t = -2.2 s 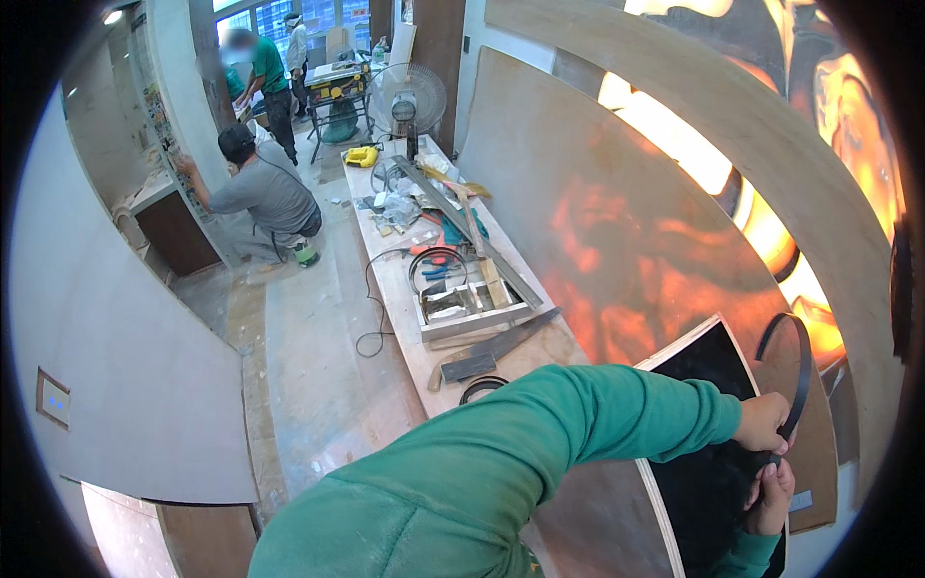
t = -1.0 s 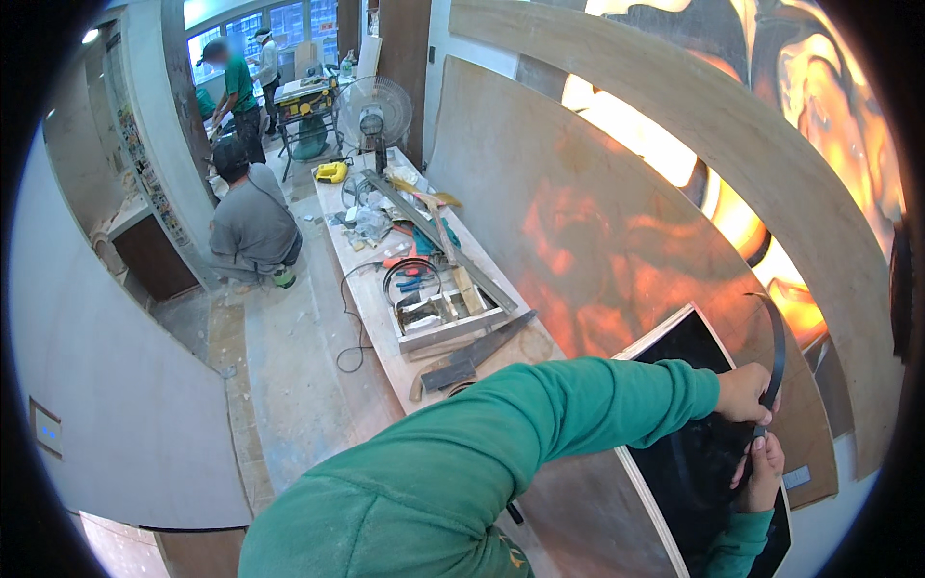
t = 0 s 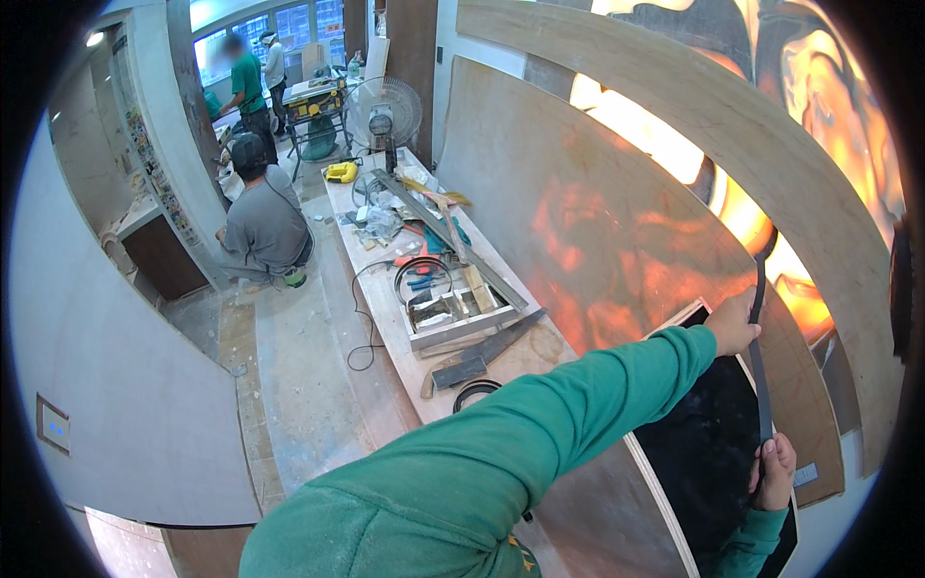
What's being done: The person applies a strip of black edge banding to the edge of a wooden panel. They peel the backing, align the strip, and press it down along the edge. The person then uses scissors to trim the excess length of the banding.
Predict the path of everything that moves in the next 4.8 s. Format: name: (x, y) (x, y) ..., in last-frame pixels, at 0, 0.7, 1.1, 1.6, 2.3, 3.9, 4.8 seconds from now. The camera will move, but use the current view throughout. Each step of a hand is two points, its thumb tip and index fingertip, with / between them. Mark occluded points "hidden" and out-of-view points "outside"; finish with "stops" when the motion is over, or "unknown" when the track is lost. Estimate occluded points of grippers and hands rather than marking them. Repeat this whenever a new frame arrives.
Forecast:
black edge banding strip: (757, 361) (754, 360) (752, 362) (754, 367) (764, 399) (772, 416) (784, 412)
left hand: (756, 329)/(756, 312) (748, 315)/(747, 281) (740, 307)/(739, 295) (739, 306)/(737, 276) (768, 345)/(768, 336) (779, 385)/(765, 393) (769, 347)/(754, 367)
right hand: (772, 438)/(762, 455) (772, 440)/(763, 457) (772, 444)/(764, 460) (773, 447)/(764, 463) (764, 456)/(758, 458) (773, 436)/(762, 450) (777, 443)/(772, 458)

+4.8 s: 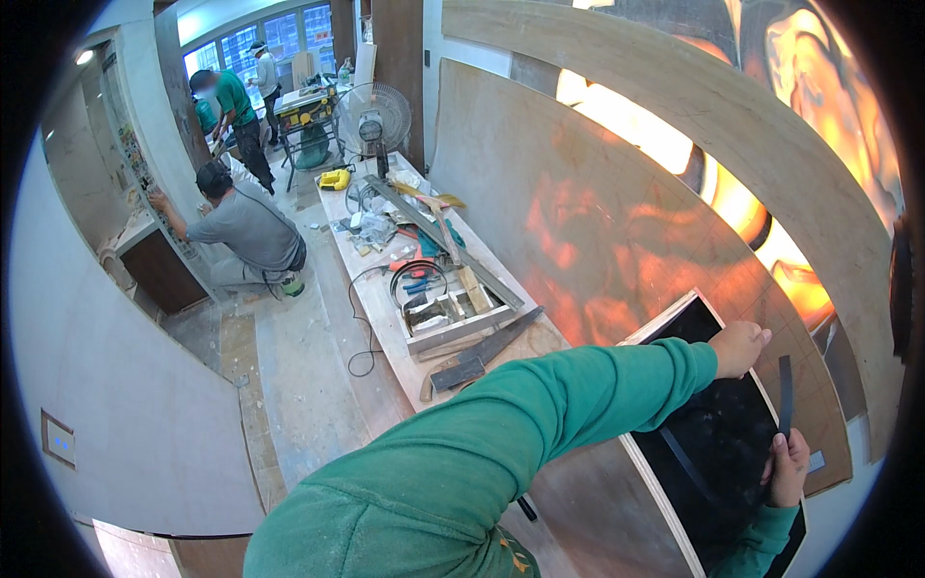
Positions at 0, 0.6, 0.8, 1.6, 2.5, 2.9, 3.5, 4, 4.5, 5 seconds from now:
black edge banding strip: (786, 400) (773, 406) (768, 411) (757, 426) (774, 407) (770, 411) (772, 427) (768, 432) (773, 438) (780, 424)
left hand: (767, 334)/(753, 355) (763, 359)/(763, 359) (771, 357)/(752, 367) (742, 417)/(749, 401) (772, 371)/(768, 386) (770, 370)/(759, 376) (785, 412)/(783, 412) (776, 423)/(774, 420) (782, 420)/(776, 424) (777, 419)/(776, 411)
right hand: (780, 433)/(776, 448) (771, 435)/(769, 449) (766, 439)/(768, 455) (755, 448)/(761, 463) (771, 439)/(770, 457) (768, 438)/(764, 458) (771, 436)/(767, 453) (765, 439)/(762, 455) (769, 452)/(767, 466) (765, 454)/(767, 460)

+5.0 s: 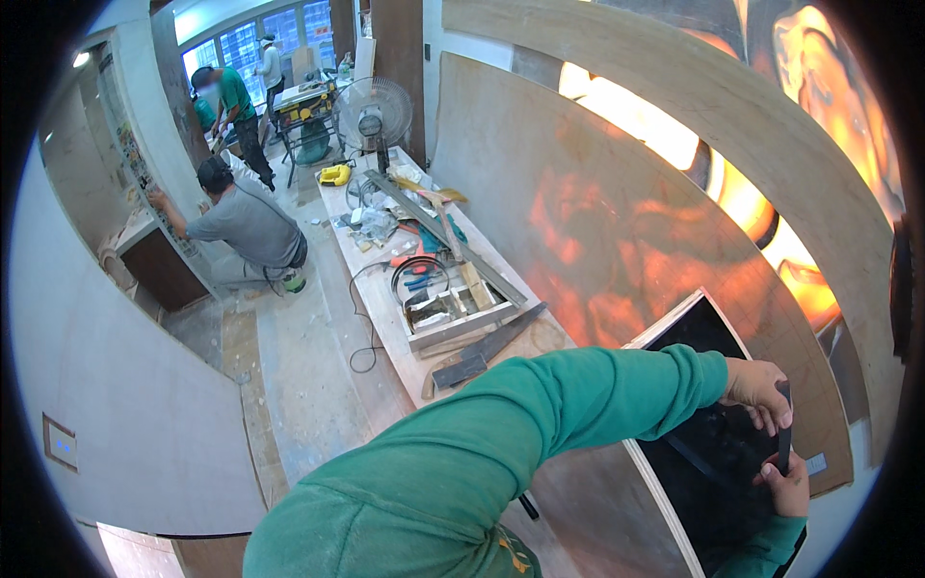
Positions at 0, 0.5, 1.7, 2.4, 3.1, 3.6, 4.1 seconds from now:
black edge banding strip: (785, 431) (780, 430) (792, 422) (764, 442) (764, 392) (712, 433) hidden
left hand: (783, 427)/(782, 418) (749, 466)/(789, 403) (775, 449)/(797, 396) (715, 476)/(792, 419) (731, 411)/(769, 390) (699, 431)/(695, 432) (745, 412)/(720, 410)
right hand: (769, 461)/(771, 467) (771, 444)/(767, 455) (775, 451)/(774, 451) (782, 442)/(776, 441) (766, 417)/(763, 410) (704, 457)/(704, 460) (742, 434)/(742, 437)

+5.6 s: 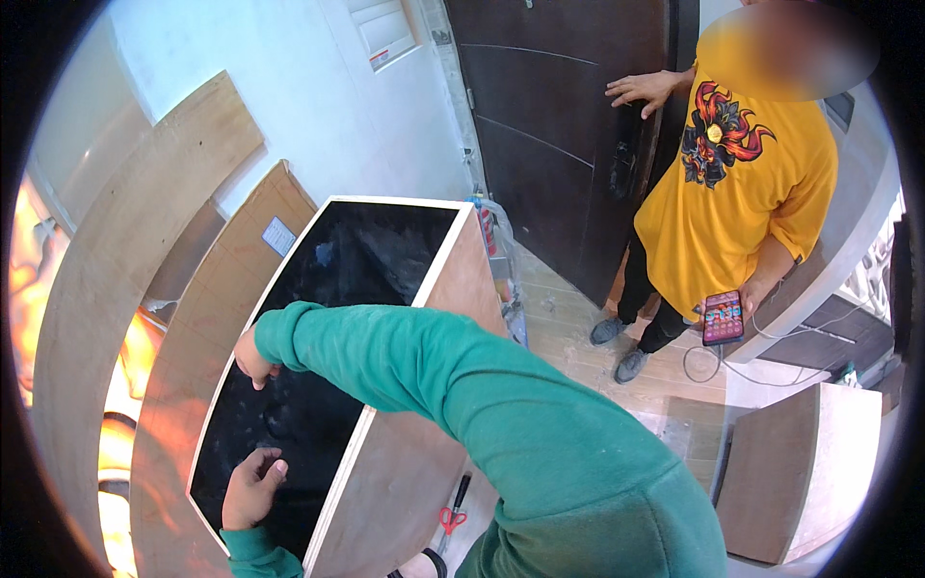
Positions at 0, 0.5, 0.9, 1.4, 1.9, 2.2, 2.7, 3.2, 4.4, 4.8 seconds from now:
left hand: (282, 465)/(279, 458) (285, 470)/(281, 460) (291, 471)/(283, 457) (295, 475)/(285, 459) (293, 475)/(285, 460) (293, 476)/(284, 459) (293, 479)/(282, 458) (293, 479)/(283, 458) (225, 436)/(237, 452) (249, 486)/(265, 501)
right hand: (262, 389)/(267, 377) (262, 390)/(267, 377) (261, 391)/(268, 376) (262, 389)/(269, 376) (264, 392)/(271, 377) (264, 392)/(272, 377) (265, 390)/(272, 375) (265, 393)/(274, 376) (276, 369)/(279, 364) (265, 397)/(267, 390)

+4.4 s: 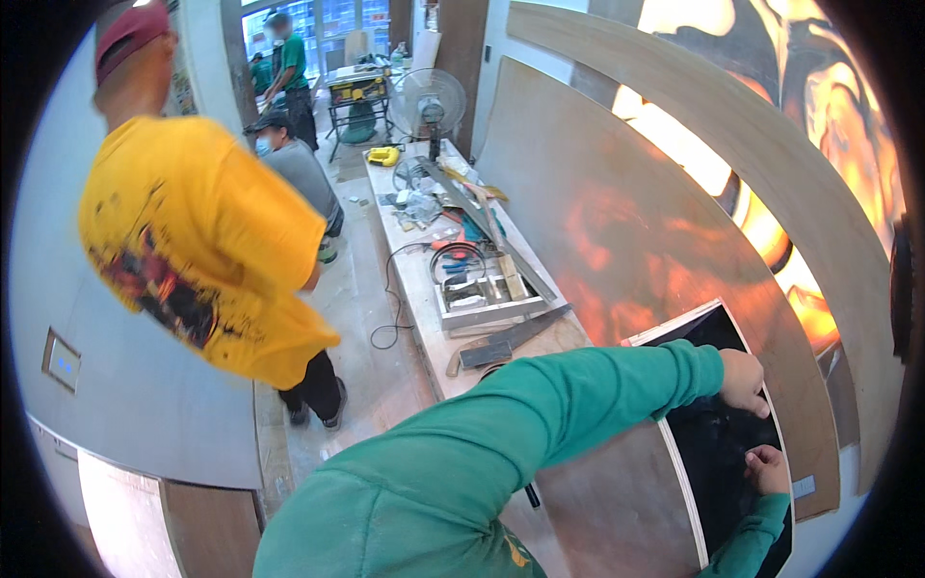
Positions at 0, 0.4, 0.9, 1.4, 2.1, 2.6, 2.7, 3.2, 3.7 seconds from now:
left hand: (759, 411)/(737, 400) (720, 402)/(693, 390) (715, 388)/(687, 381) (708, 387)/(687, 380) stops
right hand: (748, 457)/(748, 460) (750, 453)/(751, 455) (725, 481)/(722, 482) (711, 485)/(707, 488) (708, 490)/(705, 490) stops

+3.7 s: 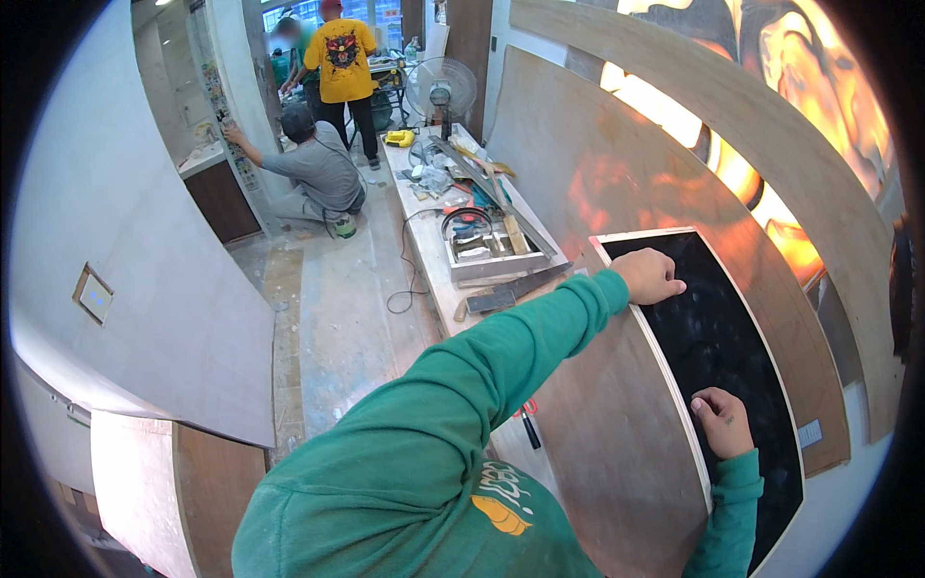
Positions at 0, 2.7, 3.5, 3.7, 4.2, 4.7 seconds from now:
left hand: (680, 287)/(663, 285) (681, 285)/(663, 283) (680, 285)/(663, 283) (678, 286)/(661, 284) (681, 287)/(665, 285) (669, 270)/(653, 274)

